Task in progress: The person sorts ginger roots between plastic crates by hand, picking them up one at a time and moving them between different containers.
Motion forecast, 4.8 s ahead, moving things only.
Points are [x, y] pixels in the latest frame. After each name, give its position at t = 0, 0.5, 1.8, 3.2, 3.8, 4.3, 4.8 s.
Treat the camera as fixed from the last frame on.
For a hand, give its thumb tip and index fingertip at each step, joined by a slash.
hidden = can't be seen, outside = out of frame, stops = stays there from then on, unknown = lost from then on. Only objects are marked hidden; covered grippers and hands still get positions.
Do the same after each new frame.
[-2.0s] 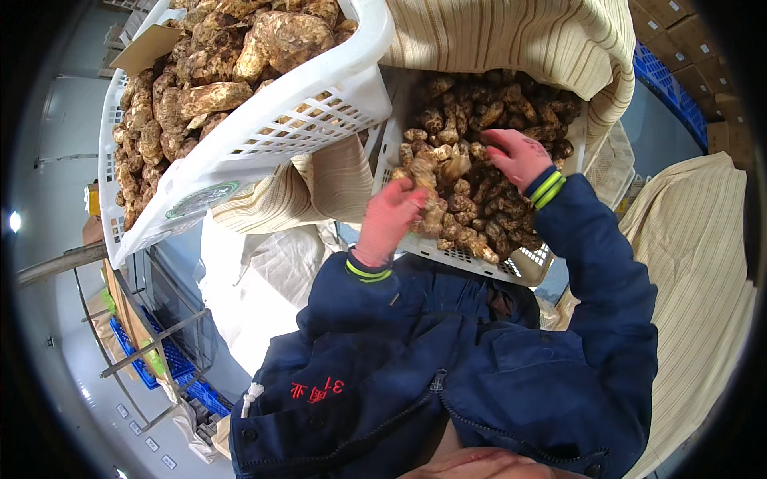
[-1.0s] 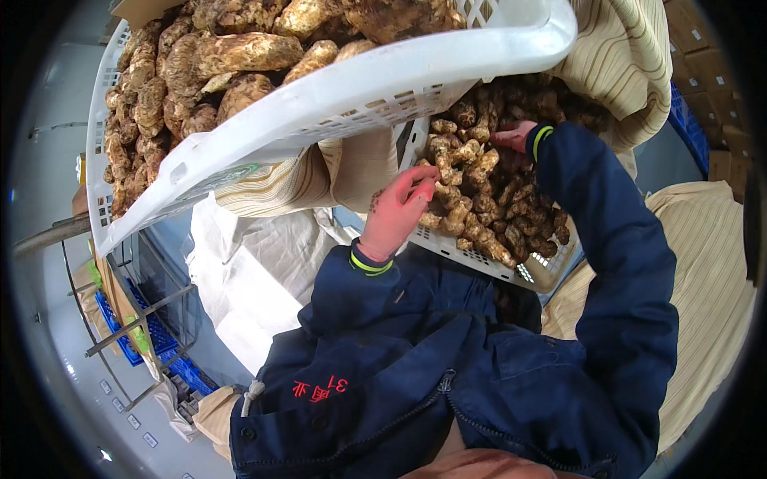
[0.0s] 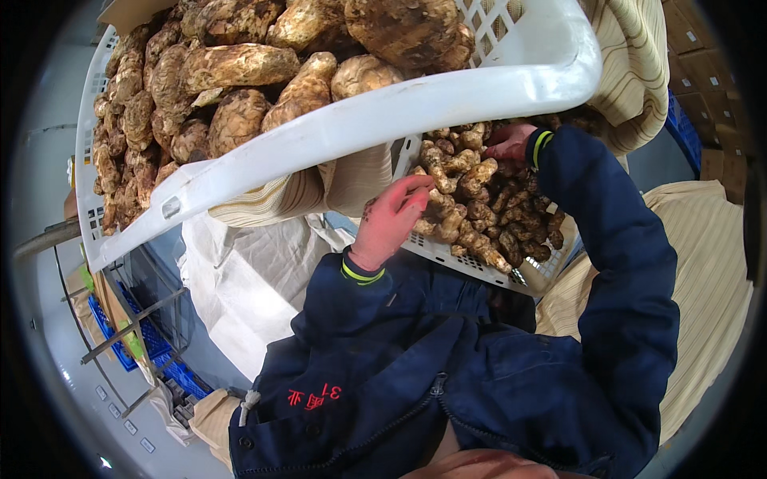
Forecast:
long pale root: hidden hidden [510, 212] [534, 150] [490, 160] stops
left hand: [422, 197]/[427, 182] [424, 198]/[429, 184] [486, 181]/[496, 207] [531, 194]/[545, 177] [473, 178]/[469, 167] [486, 220]/[489, 190] [376, 280]/[372, 260]
right hand: [485, 155]/[493, 155] [483, 156]/[491, 145] [536, 233]/[539, 192] [502, 244]/[498, 226] [565, 206]/[564, 185] [508, 219]/[506, 198] [539, 149]/[543, 124]

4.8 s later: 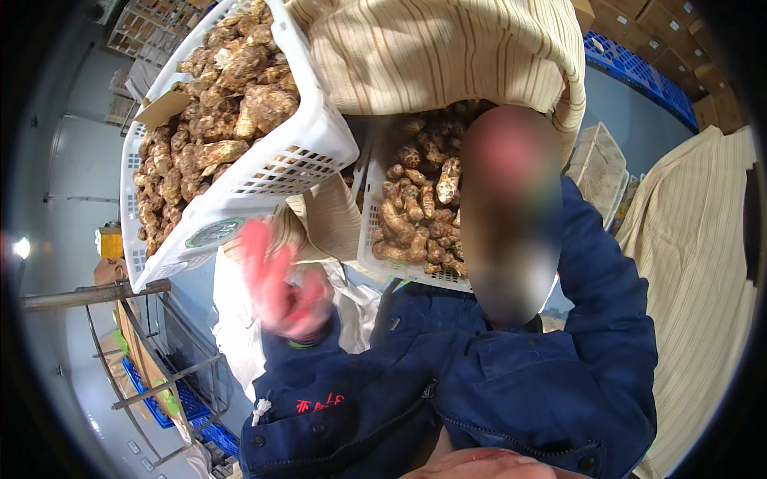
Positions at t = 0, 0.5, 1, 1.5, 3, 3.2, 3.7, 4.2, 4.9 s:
white plastic crate of roots: [446, 192] [446, 192] [446, 192] [446, 192] [461, 187] [455, 200] [465, 189] [440, 209] [457, 161]
left hand: [317, 260]/[297, 235] [219, 232]/[181, 203] [333, 285]/[302, 257] [361, 261]/[351, 235] [424, 269]/[434, 269] [424, 273]/[429, 268] [439, 262]/[443, 265] [399, 274]/[404, 279] [406, 280]/[418, 288]
right hand: [484, 160]/[483, 138] [503, 68]/[501, 55] [474, 100]/[485, 78] [521, 114]/[524, 89] [511, 80]/[506, 66] [487, 92]/[474, 77] [471, 64]/[467, 57] [502, 75]/[508, 76] [462, 126]/[462, 127]

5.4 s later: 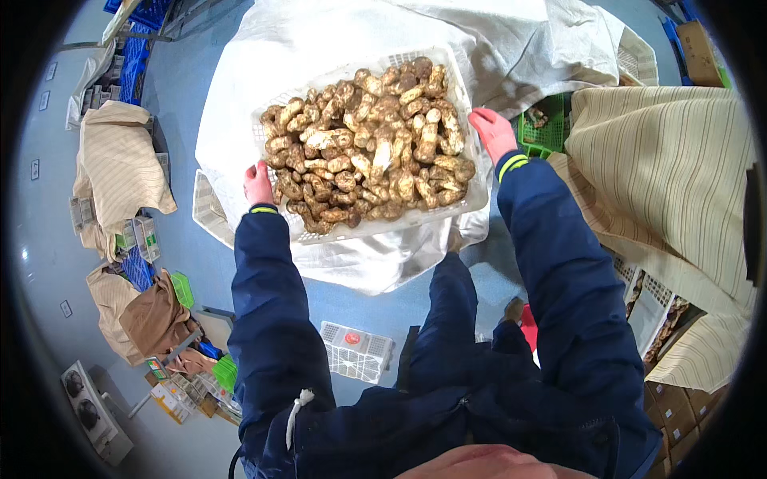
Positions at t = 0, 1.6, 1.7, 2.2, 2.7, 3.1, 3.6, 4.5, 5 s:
white plastic crate of roots: [366, 144] [456, 190] stops
white plastic crate of roots: [659, 323] [659, 323] [659, 323] [659, 323] [659, 323] [674, 319] [659, 305] [671, 319] [671, 319]
small root with a pale tip: hidden hidden hidden [664, 273] [669, 305] [653, 331] [649, 339] [650, 348] [631, 354]
left hand: [253, 165]/[254, 169] [595, 320]/[591, 313] [592, 319]/[587, 312] [612, 348]/[610, 341] [652, 334]/[648, 319] [655, 329]/[652, 320] [655, 342]/[650, 326] [656, 342]/[653, 336] [636, 358]/[634, 341]
right hand: [464, 115]/[465, 112] [680, 314]/[682, 308] [677, 305]/[680, 298] [661, 279]/[672, 266] [672, 314]/[672, 294] [685, 283]/[686, 275] [672, 284]/[679, 270] [687, 319]/[681, 300] [658, 317]/[670, 301]

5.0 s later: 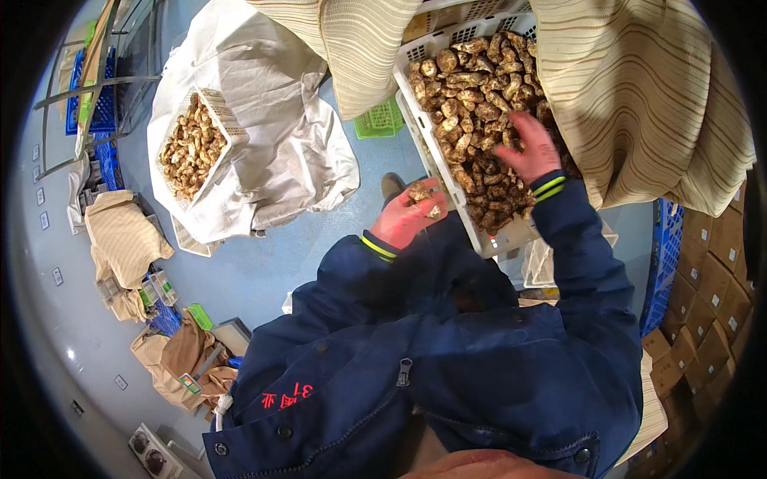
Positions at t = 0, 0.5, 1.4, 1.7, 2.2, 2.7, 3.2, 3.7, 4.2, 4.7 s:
white plastic crate of roots: [482, 129] [482, 129] [502, 152] [488, 144] [478, 161] [485, 155] [484, 130] [481, 132] [481, 141] [494, 137]
small root with a pale tip: [424, 199] [484, 172] hidden hidden hidden hidden hidden hidden hidden hidden
left hand: [429, 201]/[437, 183] [473, 180]/[475, 162] [460, 67]/[454, 46] [400, 61]/[395, 57] [355, 141]/[356, 145] [388, 79]/[390, 81] [398, 59]/[395, 67] [399, 62]/[397, 68] [392, 71]/[394, 74] [383, 70]/[387, 70]
right hand: [507, 145]/[516, 115] [554, 179]/[560, 162] [545, 218]/[551, 223] [544, 216]/[552, 221] [545, 225]/[554, 227] [569, 237]/[561, 230] [567, 194]/[554, 197] [563, 195]/[555, 194] [559, 200]/[548, 206] [571, 220]/[562, 217]

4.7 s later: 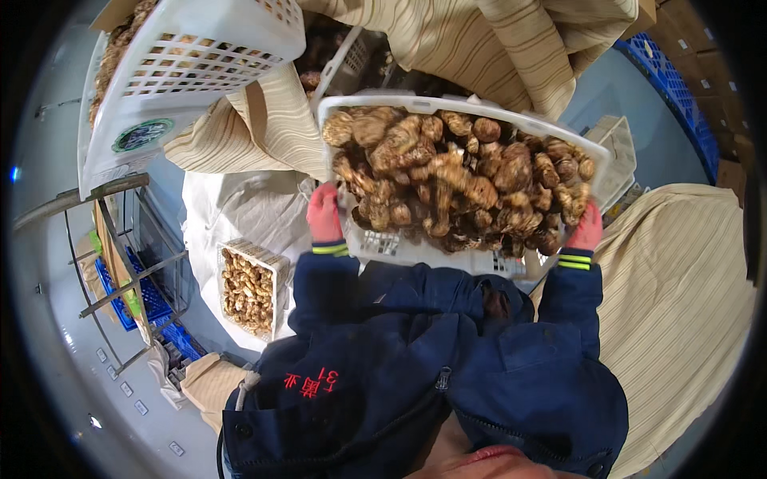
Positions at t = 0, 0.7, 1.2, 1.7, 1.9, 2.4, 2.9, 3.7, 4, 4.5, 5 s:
white plastic crate of roots: [458, 186] [453, 193] [456, 177] [458, 153] [454, 156] stops
large curved root: hidden hidden hidden hidden hidden hidden [442, 147] [442, 147] [456, 155] [505, 114] [507, 125]
left hand: [324, 198]/[328, 193] [331, 191]/[333, 185] [330, 184]/[330, 174] [341, 134]/[342, 128] [353, 120]/[351, 114] [415, 129]/[404, 104] [451, 216]/[459, 200] [457, 214]/[457, 196] [425, 191]/[417, 166] [418, 189]/[414, 173] [367, 184]/[356, 165]
right hand: [586, 197]/[576, 197] [575, 191]/[565, 199] [588, 198]/[577, 203] [578, 166]/[571, 169] [562, 176]/[558, 180] [429, 161]/[440, 126] [515, 178]/[518, 156] [508, 141]/[517, 114] [475, 179]/[477, 147] [513, 133]/[523, 111] [473, 182]/[467, 164]

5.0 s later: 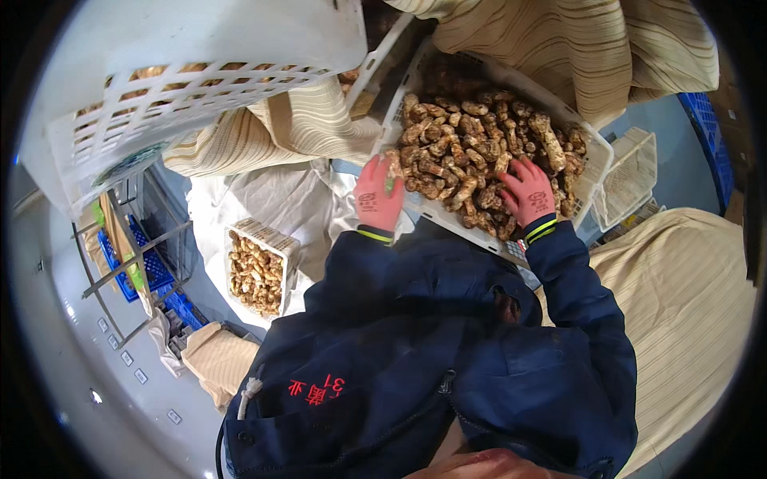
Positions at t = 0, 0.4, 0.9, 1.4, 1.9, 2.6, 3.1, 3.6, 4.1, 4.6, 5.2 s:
white plastic crate of roots: [489, 153] [484, 159] [490, 158] [491, 153] [491, 153] [484, 160] [486, 156] [463, 220] [412, 275] [400, 286] [400, 281]
large curved root: [548, 140] [545, 139] [527, 155] [478, 170] [477, 172] [422, 247] stops
left hand: [398, 181]/[389, 160] [376, 184]/[362, 175] [389, 176]/[379, 160] [480, 171]/[499, 175] [497, 187]/[505, 177] [377, 200]/[382, 199] [393, 120]/[373, 106] [353, 247]/[357, 249] [341, 329]/[349, 326] [354, 342]/[361, 337] [377, 340]/[383, 337]
right hand: [506, 192]/[503, 173] [548, 162]/[562, 141] [567, 173]/[542, 162] [528, 188]/[496, 179] [512, 205]/[507, 188] [592, 160]/[604, 152] [585, 177]/[589, 175] [564, 206]/[568, 196] [487, 235]/[492, 221] [456, 236]/[465, 217] [425, 207]/[431, 196]

